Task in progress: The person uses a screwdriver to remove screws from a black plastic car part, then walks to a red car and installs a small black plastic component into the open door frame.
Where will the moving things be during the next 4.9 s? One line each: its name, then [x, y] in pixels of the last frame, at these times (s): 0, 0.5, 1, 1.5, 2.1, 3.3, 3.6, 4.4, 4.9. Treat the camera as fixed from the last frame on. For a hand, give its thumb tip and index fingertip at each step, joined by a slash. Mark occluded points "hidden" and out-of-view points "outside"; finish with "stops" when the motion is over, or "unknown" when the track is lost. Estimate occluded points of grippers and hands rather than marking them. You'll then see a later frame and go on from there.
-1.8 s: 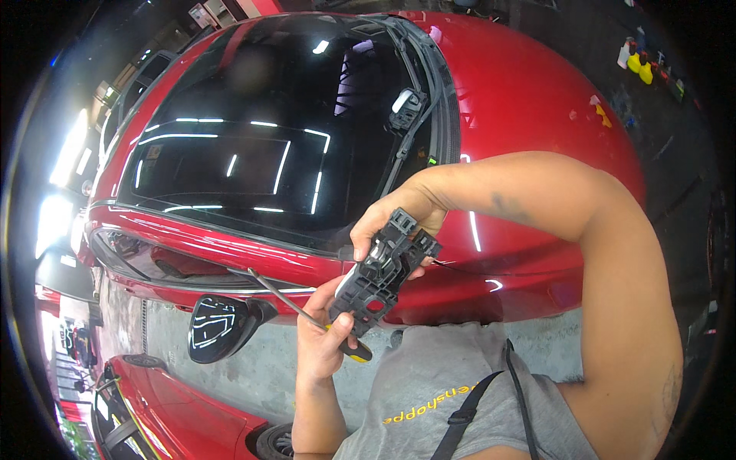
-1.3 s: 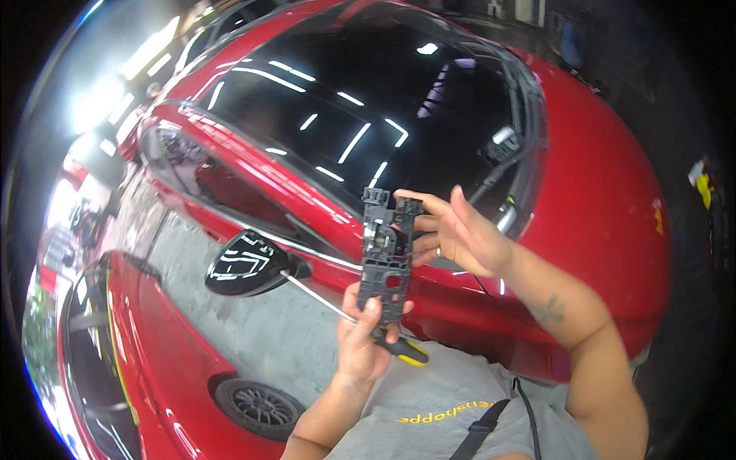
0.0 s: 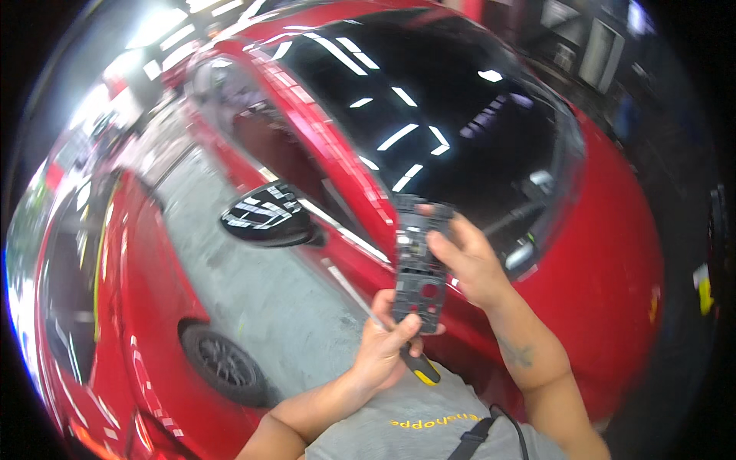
black plastic door handle assembly: [421, 264] [388, 283] [324, 319] [187, 335] [148, 331] [138, 325] [140, 309] [134, 270] [137, 253]
yellow and black screwdriver: [389, 331] [330, 355] [242, 359] [177, 356] [139, 363] [127, 359] [128, 340] [123, 281] [124, 259]
red rear car door: [132, 228] [132, 228] [132, 228] [132, 228] [132, 228] [137, 218] [147, 200] [167, 186] [151, 211]
left hand: [416, 316]/[409, 293] [339, 330]/[339, 320] [259, 369]/[253, 356] [198, 366]/[186, 350] [149, 350]/[144, 355] [138, 345]/[130, 351] [139, 328]/[132, 332] [133, 285]/[129, 282] [130, 262]/[129, 259]
right hand: [432, 236]/[421, 210] [408, 289]/[370, 264] [327, 318]/[323, 304] [183, 347]/[187, 327] [160, 331]/[147, 331] [156, 186]/[154, 188] [150, 170]/[158, 150] [166, 156]/[167, 137] [140, 232]/[143, 253]

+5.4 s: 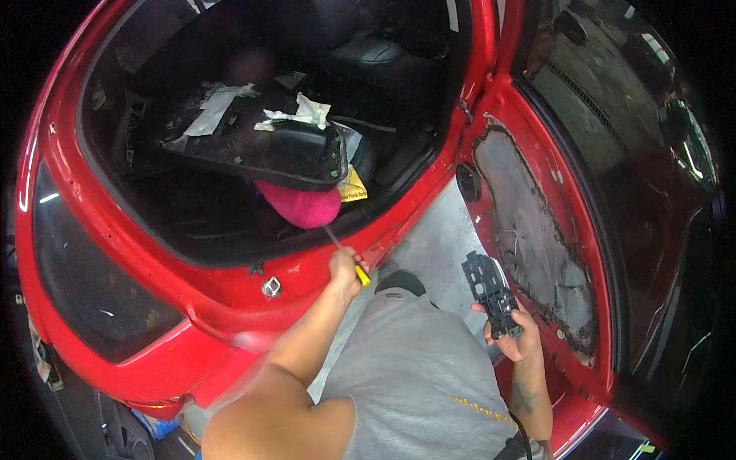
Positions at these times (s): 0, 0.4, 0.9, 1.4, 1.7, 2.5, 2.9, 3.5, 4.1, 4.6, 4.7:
black plastic door handle assembly: [491, 296] [491, 261] [500, 243] [497, 215] [483, 195] [481, 172] [490, 164] [501, 183] [509, 176] [518, 180] [516, 186]
thin door latch cable: hidden hidden hidden hidden hidden [527, 214] [527, 214] [537, 208] [540, 211] [559, 216] [561, 217]
left hand: [353, 250]/[354, 248] [299, 196]/[294, 196] [294, 189]/[288, 198] [332, 207]/[329, 214] [451, 191]/[450, 193] [472, 139]/[496, 163] [481, 132]/[507, 152] [494, 146]/[512, 175] [495, 153]/[508, 168] [444, 128]/[502, 161] [434, 129]/[499, 157]
right hand: [516, 311]/[492, 294] [514, 276]/[494, 258] [524, 253]/[505, 241] [517, 224]/[500, 213] [483, 209]/[492, 191] [565, 217]/[572, 209] [549, 190]/[559, 175] [530, 209]/[542, 207] [524, 206]/[543, 195] [542, 208]/[549, 200] [543, 212]/[549, 203]

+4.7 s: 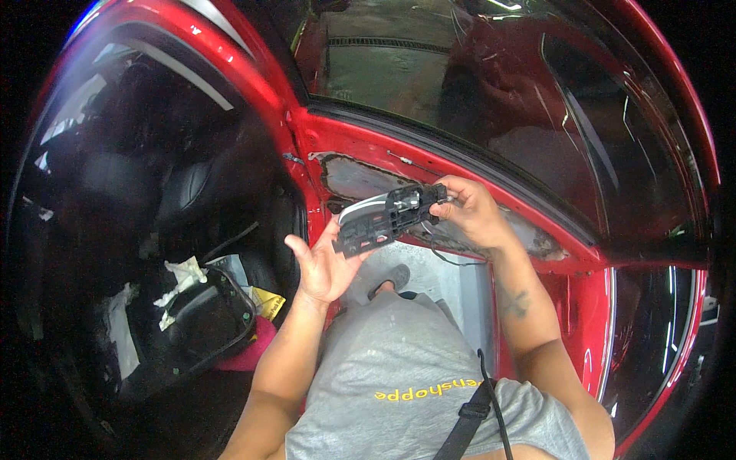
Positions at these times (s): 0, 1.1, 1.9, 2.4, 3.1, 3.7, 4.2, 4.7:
black plastic door handle assembly: [389, 216] [362, 204] [369, 216] [382, 211] [367, 212] [355, 214] [355, 214] [370, 222]
thin door latch cable: [446, 201] [435, 195] [425, 213] [418, 219] [416, 218] [398, 213] stops
left hand: [286, 238]/[355, 203] [355, 190]/[369, 202] [339, 203]/[396, 203] [358, 201]/[392, 204] [357, 209]/[370, 196] [385, 227]/[363, 201] [384, 226]/[361, 198] [399, 231]/[353, 204]
right hand: [428, 211]/[426, 197] [435, 206]/[433, 188] [427, 216]/[422, 211] [423, 221]/[421, 214] [419, 219]/[418, 212] [403, 215]/[408, 212] stops

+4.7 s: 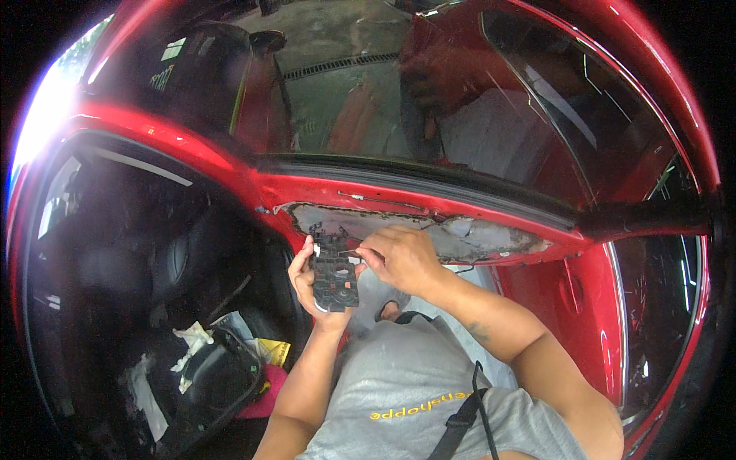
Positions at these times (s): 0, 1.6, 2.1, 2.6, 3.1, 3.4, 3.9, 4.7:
black plastic door handle assembly: [333, 268] [323, 254] [349, 258] [342, 253] [326, 239] stops
thin door latch cable: [357, 251] [357, 245] [364, 241] [361, 225] [373, 237] [365, 240] [359, 238] [362, 230]
left hand: [365, 269]/[313, 255] [352, 264]/[319, 244] [364, 260]/[342, 265] [369, 257]/[333, 229] [340, 257]/[314, 218] [347, 260]/[313, 211] [355, 261]/[320, 219] [357, 259]/[318, 217]
right hand: [364, 255]/[368, 250] [362, 248]/[373, 244] [365, 244]/[374, 241] [363, 229]/[372, 227] [378, 241]/[381, 236] [370, 244]/[374, 237] [363, 242]/[370, 239] [366, 235]/[375, 233]

